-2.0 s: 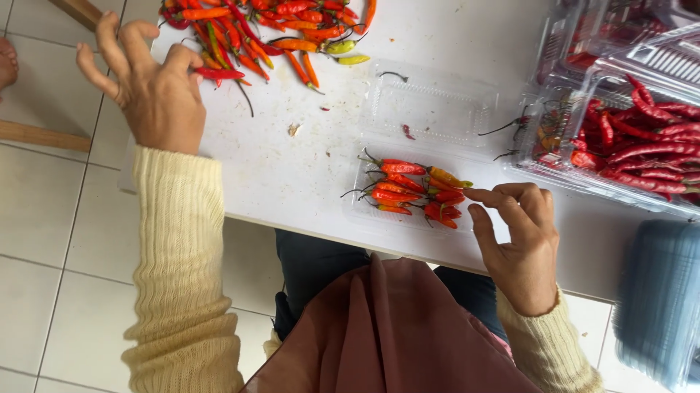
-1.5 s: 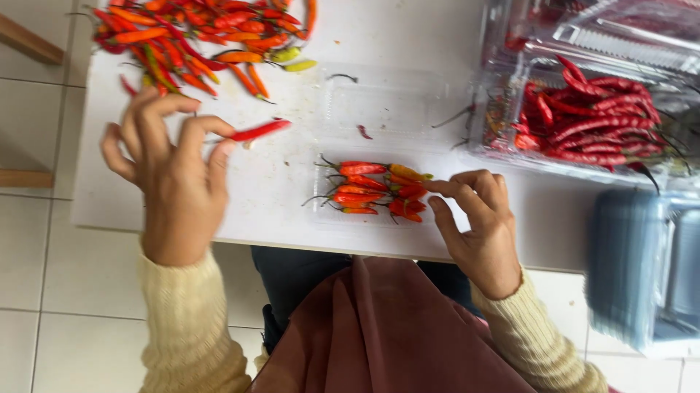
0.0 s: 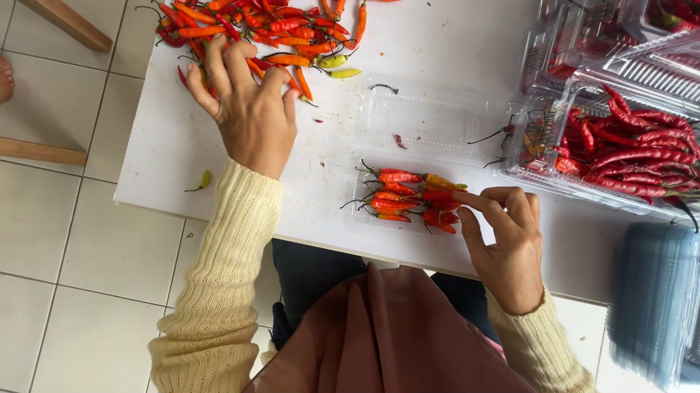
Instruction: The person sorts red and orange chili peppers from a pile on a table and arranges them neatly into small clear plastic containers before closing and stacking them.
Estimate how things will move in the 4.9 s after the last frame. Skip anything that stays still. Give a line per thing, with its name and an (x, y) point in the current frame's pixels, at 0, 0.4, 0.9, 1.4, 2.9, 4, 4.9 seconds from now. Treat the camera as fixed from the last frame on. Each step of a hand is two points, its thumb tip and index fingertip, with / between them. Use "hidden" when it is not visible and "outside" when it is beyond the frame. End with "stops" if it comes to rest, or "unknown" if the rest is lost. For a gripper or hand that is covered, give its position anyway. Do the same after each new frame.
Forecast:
red-orange chili: (291, 80) (291, 80) (285, 92) (293, 116) (445, 204) hidden hidden
small orange chili: (303, 83) (303, 83) (303, 83) (303, 83) (304, 111) (440, 207) (446, 207)
left hand: (294, 94)/(286, 89) (288, 102)/(268, 99) (270, 115)/(264, 113) (275, 145)/(272, 137) (292, 117)/(287, 119) (432, 206)/(430, 211) (331, 89)/(296, 90)
right hand: (467, 208)/(459, 193) (465, 207)/(459, 193) (465, 209)/(458, 195) (477, 205)/(472, 189) (466, 209)/(465, 199) (447, 209)/(448, 199) (463, 212)/(458, 201)

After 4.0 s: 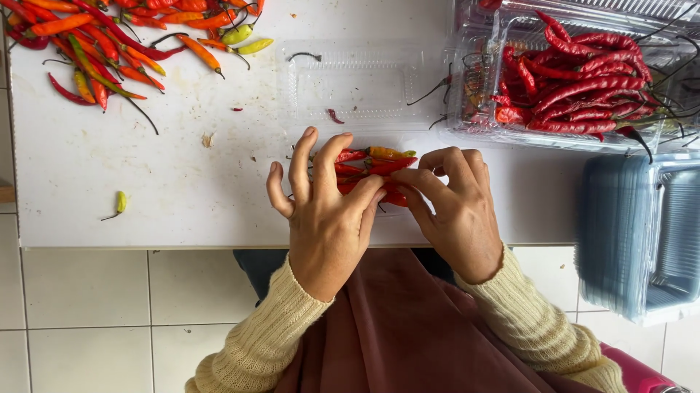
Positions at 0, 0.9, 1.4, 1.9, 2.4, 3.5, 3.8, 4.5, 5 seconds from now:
slender orange chili: (200, 52) (200, 52) (186, 76) (390, 159) (392, 157) (387, 151) stops
yellow-orange chili: (213, 44) (213, 44) (213, 44) (213, 44) (213, 44) (283, 115) (394, 179) (402, 160) (391, 158)
left hand: (377, 185)/(376, 190) (246, 69)/(203, 78) (196, 125)/(186, 134) (367, 158)/(366, 179) (367, 161)/(359, 163) (272, 125)/(266, 133) (371, 183)/(369, 183) (353, 176)/(346, 163) (192, 112)/(178, 105)
right hand: (398, 183)/(396, 172) (416, 182)/(407, 172) (426, 176)/(417, 166) (417, 169)/(413, 152) (405, 174)/(399, 153) (406, 180)/(400, 160) (403, 190)/(401, 171) (404, 155)/(404, 152) (411, 168)/(404, 156)

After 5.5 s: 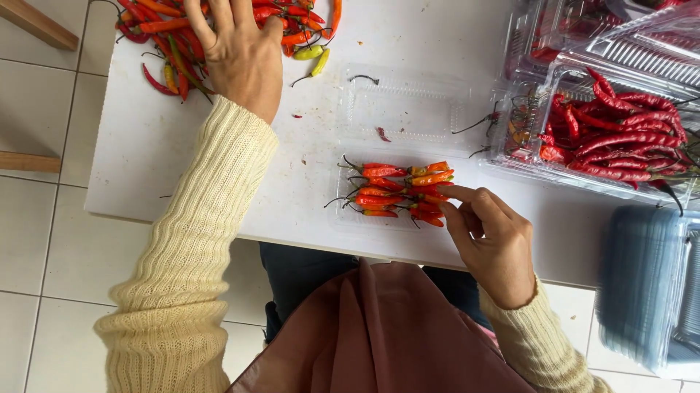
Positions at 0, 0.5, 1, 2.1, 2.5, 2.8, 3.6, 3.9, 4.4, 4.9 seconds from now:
plump red-orange chili: (295, 38) (289, 44) (379, 153) (428, 215) (426, 216) (430, 215) (430, 215) (430, 215) hidden hidden
bright red chili: (219, 76) (219, 76) (219, 76) (219, 76) (219, 76) (219, 76) (214, 84) (339, 160) (371, 209) (372, 210)
left hand: (272, 34)/(273, 37) (275, 63)/(267, 54) (361, 175)/(355, 174) (416, 216)/(415, 223) (403, 202)/(397, 203) (227, 110)/(220, 115) (201, 118)/(195, 122) (304, 181)/(301, 184) (348, 208)/(345, 208) (264, 152)/(264, 155)
right hand: (449, 202)/(447, 202) (454, 203)/(465, 218) (436, 210)/(433, 195) (444, 223)/(444, 214) (443, 222)/(440, 216) (452, 220)/(446, 211) (456, 217)/(451, 209) (462, 206)/(456, 196) (392, 221)/(387, 207) (395, 223)/(392, 199)

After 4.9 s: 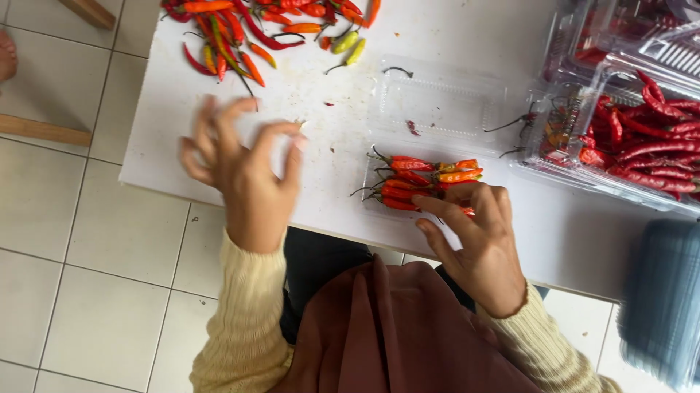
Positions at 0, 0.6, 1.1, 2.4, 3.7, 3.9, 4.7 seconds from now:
tapered orange chili: (252, 69) (251, 62) (322, 103) (403, 199) (408, 202) (408, 202) hidden
curved red-orange chili: (221, 66) (221, 66) (221, 66) (221, 66) (219, 58) (220, 57) (420, 191)
left hand: (298, 138)/(297, 141) (257, 62)/(238, 62) (322, 110)/(312, 111) (395, 203)/(395, 208) (230, 78)/(216, 79) (221, 78)/(217, 81) (409, 206)/(404, 202)
right hand: (422, 220)/(420, 196) (456, 216)/(450, 200) (451, 213)/(446, 196) (411, 203)/(411, 190) (463, 206)/(458, 194) (475, 205)/(465, 196) (444, 213)/(435, 189)

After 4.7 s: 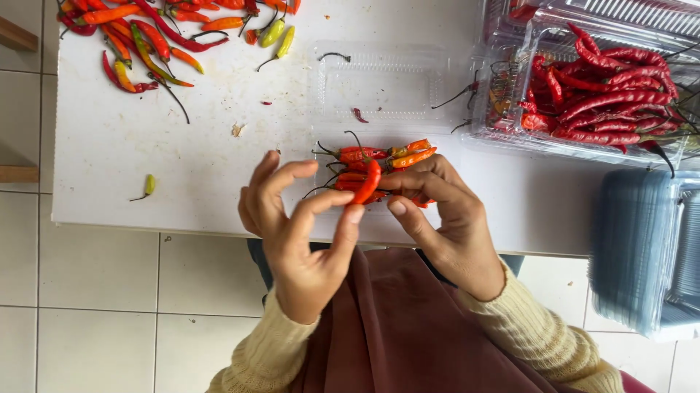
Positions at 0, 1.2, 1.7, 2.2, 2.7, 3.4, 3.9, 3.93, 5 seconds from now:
curved red-orange chili: (367, 182) (353, 183) (360, 180) stops
light orange chili: hidden hidden hidden hidden (387, 136) (361, 170) stops
small yellow chili: (124, 76) (124, 76) (124, 76) (124, 76) (124, 76) (124, 76) (124, 76) (124, 76) (104, 73)
left hand: (354, 202)/(348, 199) (332, 171)/(332, 173) outside (268, 2)/(296, 10) (372, 160)/(367, 161) (337, 175)/(343, 173) (214, 127)/(215, 125) (190, 121)/(189, 119) (114, 100)/(113, 126)
right hand: (392, 203)/(381, 178) (371, 190)/(370, 177) (409, 191)/(405, 181) (417, 186)/(416, 176) (403, 172)/(399, 151) (360, 172)/(367, 161) (397, 181)/(389, 166) (401, 181)/(392, 167) (412, 181)/(405, 172)

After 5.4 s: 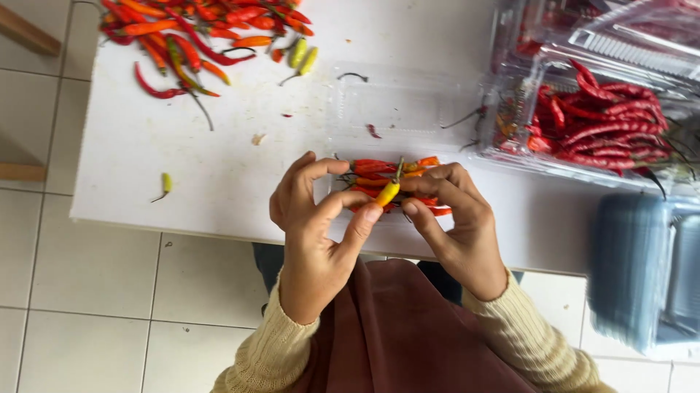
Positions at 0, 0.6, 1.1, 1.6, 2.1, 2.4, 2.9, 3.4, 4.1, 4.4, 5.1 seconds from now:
small yellow chili: (387, 193) (373, 176) stops
long orange chili: hidden hidden hidden hidden hidden hidden (306, 43) (383, 168) (378, 161) stops
left hand: (375, 207)/(373, 204) (354, 187)/(348, 177) (359, 178)/(363, 177) (251, 29)/(254, 34) (271, 7)/outside outside (293, 65)/(282, 73) (355, 156)/(354, 175) (362, 152)/(347, 156) (273, 109)/(273, 105) (267, 80)/(271, 75)
right hand: (408, 204)/(403, 181) (387, 180)/(390, 166) (412, 173)/(407, 162) (442, 198)/(433, 187) (449, 199)/(440, 188) (449, 198)/(442, 188) (455, 194)/(447, 186) (442, 196)/(435, 183) (445, 178)/(419, 159) (466, 206)/(447, 188) (473, 204)/(464, 186)

